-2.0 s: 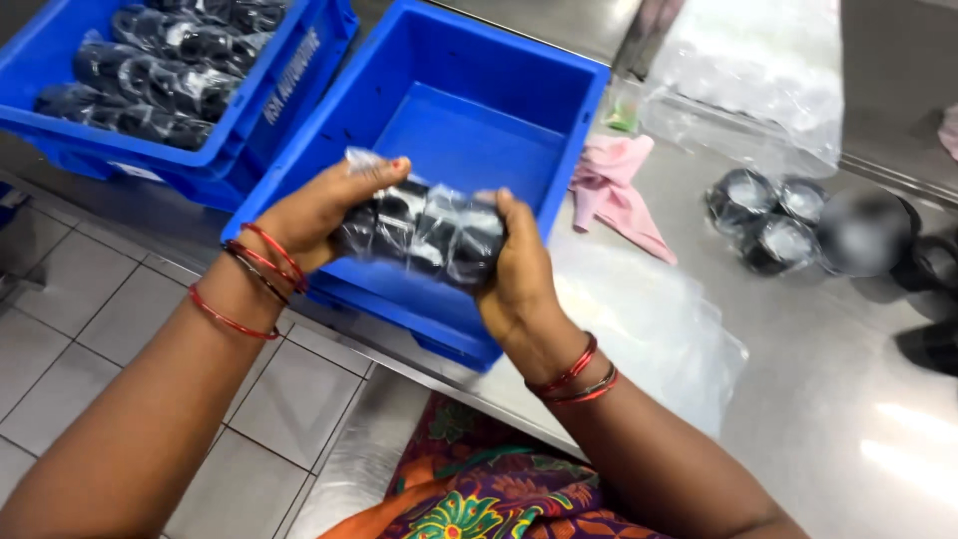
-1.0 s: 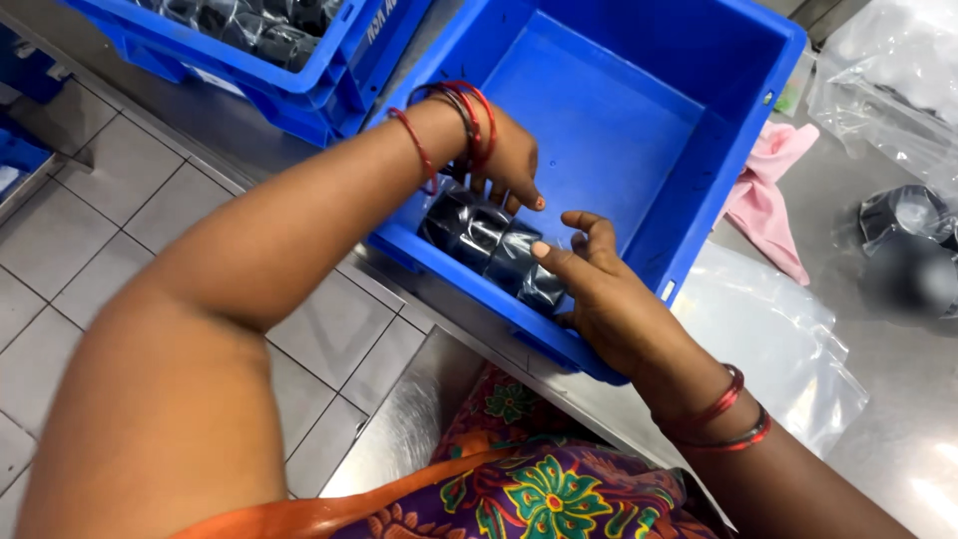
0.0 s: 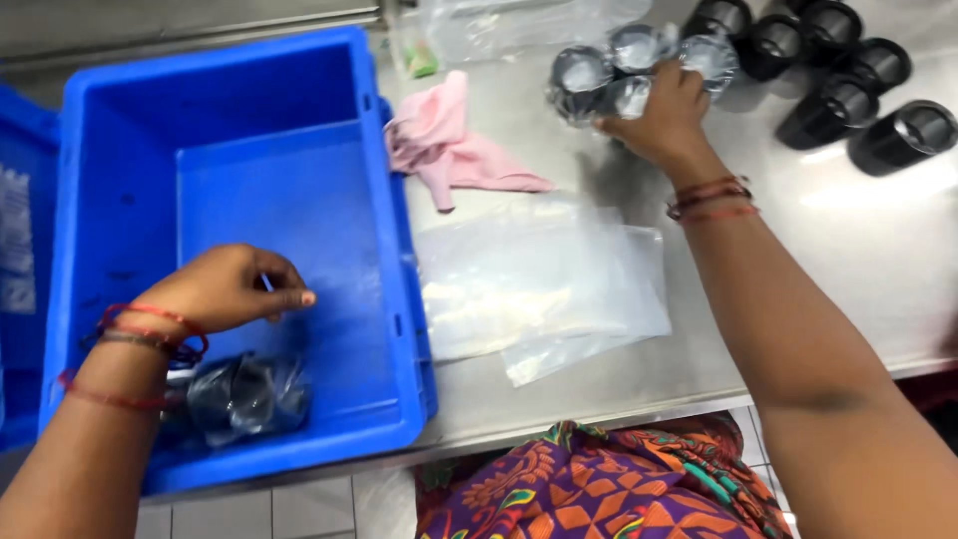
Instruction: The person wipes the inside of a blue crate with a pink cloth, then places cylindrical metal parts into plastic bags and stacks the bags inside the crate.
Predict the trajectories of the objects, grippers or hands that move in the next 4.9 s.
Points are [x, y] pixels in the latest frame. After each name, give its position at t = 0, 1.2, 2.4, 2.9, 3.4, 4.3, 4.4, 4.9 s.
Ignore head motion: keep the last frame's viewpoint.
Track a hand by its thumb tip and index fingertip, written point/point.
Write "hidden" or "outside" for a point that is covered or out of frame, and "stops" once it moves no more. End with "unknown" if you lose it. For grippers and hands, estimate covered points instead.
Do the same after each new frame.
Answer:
bagged black ring: [579, 79] [569, 118] [319, 374] [307, 397] [260, 377] stops
pair of bagged black rings: [632, 82] [643, 95] [342, 368] [359, 392] [317, 370] stops
bagged black ring: [707, 63] [707, 63] [707, 63] [707, 63] [700, 67] [590, 112] stops
black metal ring: [718, 21] [718, 21] [718, 21] [718, 21] [718, 21] [718, 21] [724, 12] [714, 178]
left hand: [315, 312]/[296, 306] [572, 122]/[580, 70] [265, 455]/[319, 348] [280, 396]/[307, 335] [412, 482]/[412, 382] [641, 317]/[649, 292] [638, 313]/[651, 292] [649, 282]/[647, 280]
right hand: [602, 125]/[665, 68] [634, 120]/[664, 42] [272, 460]/[211, 368] [293, 406]/[257, 391] [677, 99]/[757, 43] [676, 33]/outside [690, 24]/outside [681, 211]/[719, 142]

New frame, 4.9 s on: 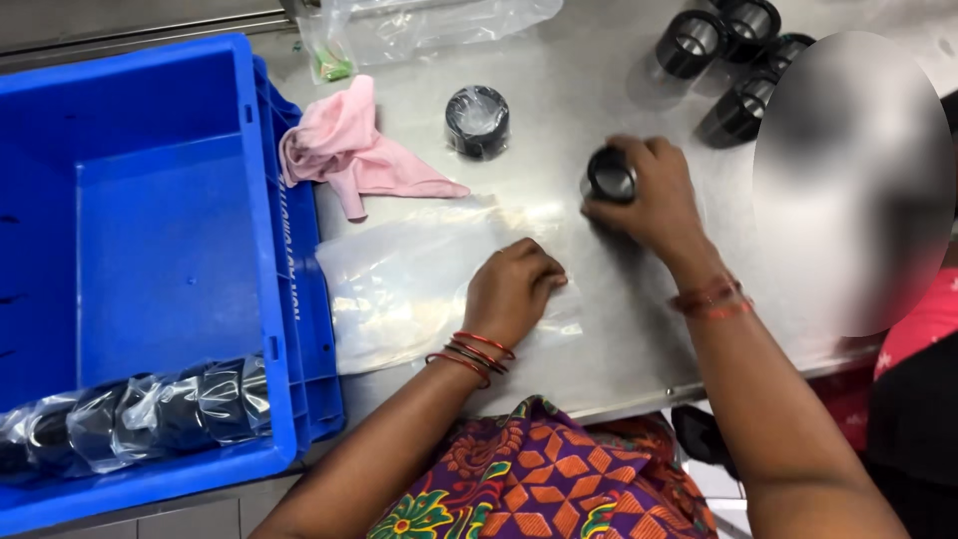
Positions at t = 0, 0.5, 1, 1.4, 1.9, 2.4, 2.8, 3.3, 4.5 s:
black metal ring: [611, 175] [554, 267] [585, 283] [569, 255] [570, 256] [554, 101] stops
black metal ring: [739, 109] [739, 109] [739, 109] [739, 109] [739, 109] [739, 109] [712, 95] [595, 267] [557, 247]
left hand: [559, 279]/[556, 277] [576, 268]/[572, 261] [560, 261]/[559, 255] [549, 271]/[560, 239] [558, 276]/[547, 243] [571, 272]/[573, 266] [578, 275]/[573, 271] [567, 251]/[564, 245] [539, 250]/[538, 232]
right hand: [588, 208]/[614, 141] [613, 250]/[610, 227] [562, 278]/[571, 253] [574, 269]/[588, 247] [573, 272]/[585, 245] [626, 197]/[628, 131] [680, 108]/[755, 67] [619, 239]/[624, 207] [555, 287]/[567, 252]

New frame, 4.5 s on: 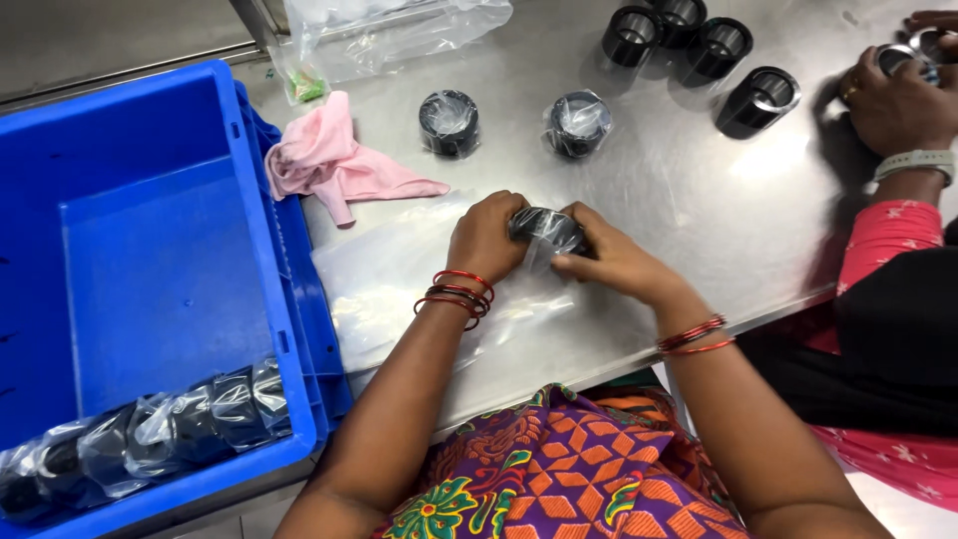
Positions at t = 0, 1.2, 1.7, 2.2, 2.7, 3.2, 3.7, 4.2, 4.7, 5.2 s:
black metal ring: [545, 231] [587, 94] stops
black metal ring: [759, 100] [657, 176] [567, 230] [541, 232] [534, 224] [530, 219] [523, 152] stops
black metal ring: [720, 48] [720, 48] [720, 48] [720, 48] [720, 48] [720, 48] [720, 48] [673, 93] [549, 247] [540, 255]
left hand: [528, 236]/[526, 218] [541, 241]/[536, 237] [545, 225]/[537, 220] [520, 191]/[518, 187] [525, 247]/[515, 199] [523, 235]/[509, 202] [561, 263]/[558, 252] [557, 238]/[551, 238] [550, 229]/[543, 228] [534, 222]/[525, 214]
right hand: [546, 266]/[554, 235] [633, 212]/[655, 151] [580, 243]/[563, 205] [505, 272]/[522, 194] [534, 231]/[554, 215] [531, 228]/[548, 206] [654, 88]/[717, 29] [647, 122]/[691, 72] [577, 210]/[578, 195] [523, 259]/[527, 235]

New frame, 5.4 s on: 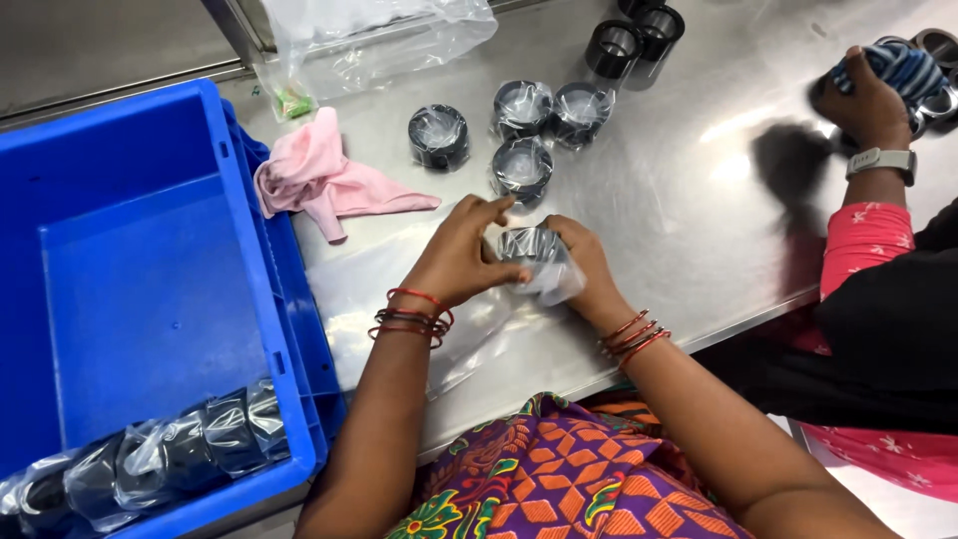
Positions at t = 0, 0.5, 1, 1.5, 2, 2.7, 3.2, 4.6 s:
black metal ring: [528, 247] [535, 240] [574, 153] stops
black metal ring: [612, 49] [612, 49] [612, 49] [631, 64] [598, 240] [558, 262] [530, 240] [582, 56]
left hand: [526, 272]/[515, 217] [519, 258]/[513, 228] [527, 241]/[522, 235] [546, 257]/[538, 247] [539, 251]/[535, 245] [540, 231]/[534, 224] [525, 255]/[516, 221] [533, 252]/[538, 252]
right hand: [531, 258]/[544, 243] [530, 265]/[533, 234] [615, 147]/[604, 109] [636, 119]/[619, 55] [604, 268]/[586, 193] [530, 255]/[528, 227] [547, 279]/[542, 242] [642, 40]/outside

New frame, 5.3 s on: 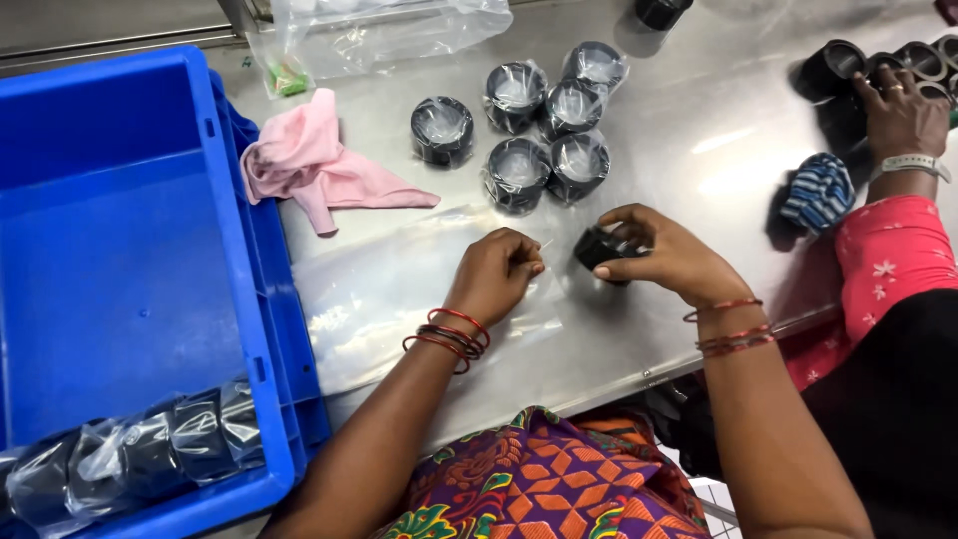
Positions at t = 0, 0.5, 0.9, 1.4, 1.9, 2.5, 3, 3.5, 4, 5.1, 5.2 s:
black metal ring: [603, 252] [566, 278] [541, 257] [524, 254] [616, 209] [640, 187] stops
black metal ring: [660, 10] [660, 10] [660, 10] [660, 10] [660, 10] [660, 10] outside [665, 11] [685, 116] [554, 317] [550, 296]
left hand: [535, 266]/[531, 261] [530, 242]/[529, 238] [531, 270]/[526, 234] [505, 272]/[499, 242] [518, 296]/[509, 260] [530, 288]/[530, 282] [534, 293]/[524, 275] [541, 298]/[533, 280] [533, 271]/[528, 270] [552, 290]/[545, 276] [551, 294]/[546, 277]
right hand: [603, 272]/[602, 224] [539, 313]/[532, 233] [524, 263]/[531, 248] [538, 282]/[524, 258] [622, 230]/[632, 210] [658, 59]/[695, 25] [670, 53]/[693, 10] [649, 35]/outside [669, 141]/[695, 105] [537, 312]/[528, 292] [538, 302]/[547, 288]

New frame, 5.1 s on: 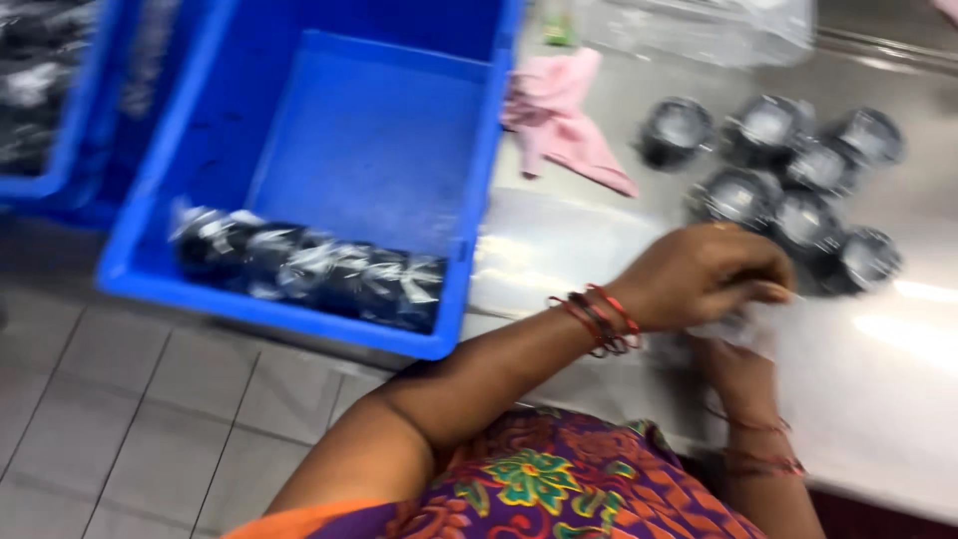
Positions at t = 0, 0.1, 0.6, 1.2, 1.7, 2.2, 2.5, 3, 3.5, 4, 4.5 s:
black metal ring: [735, 202] [735, 202] [735, 202] [735, 202] [758, 194] [789, 143] [839, 198] [845, 187] [836, 208] [768, 221] [332, 141]
black metal ring: [804, 222] [804, 222] [804, 222] [804, 222] [804, 222] [804, 222] [804, 222] [852, 207] [837, 231] [809, 248] [375, 144]
black metal ring: [862, 260] [862, 260] [862, 260] [862, 260] [859, 259] [829, 294] [820, 294] [820, 287] [834, 282] [838, 277] [426, 142]
black metal ring: [733, 332] [740, 311] [743, 275] outside outside outside outside outside outside outside [426, 175]
left hand: [782, 301]/[778, 285] [771, 306]/[770, 288] [688, 298]/[689, 258] [690, 303]/[695, 260] [776, 231]/[793, 140] [854, 198]/[824, 147] [852, 251]/[888, 177] [858, 241]/[887, 169] [835, 264]/[884, 197] [840, 279]/[810, 220] [269, 33]/[346, 91]
right hand: [689, 323]/[692, 300] [699, 314]/[712, 306] [711, 313]/[727, 273] outside [853, 264]/[948, 194] [851, 315]/[907, 253] [842, 307]/[922, 235] [839, 305]/[906, 240] [846, 295]/[914, 246] [882, 312]/[902, 238] [470, 92]/[456, 80]

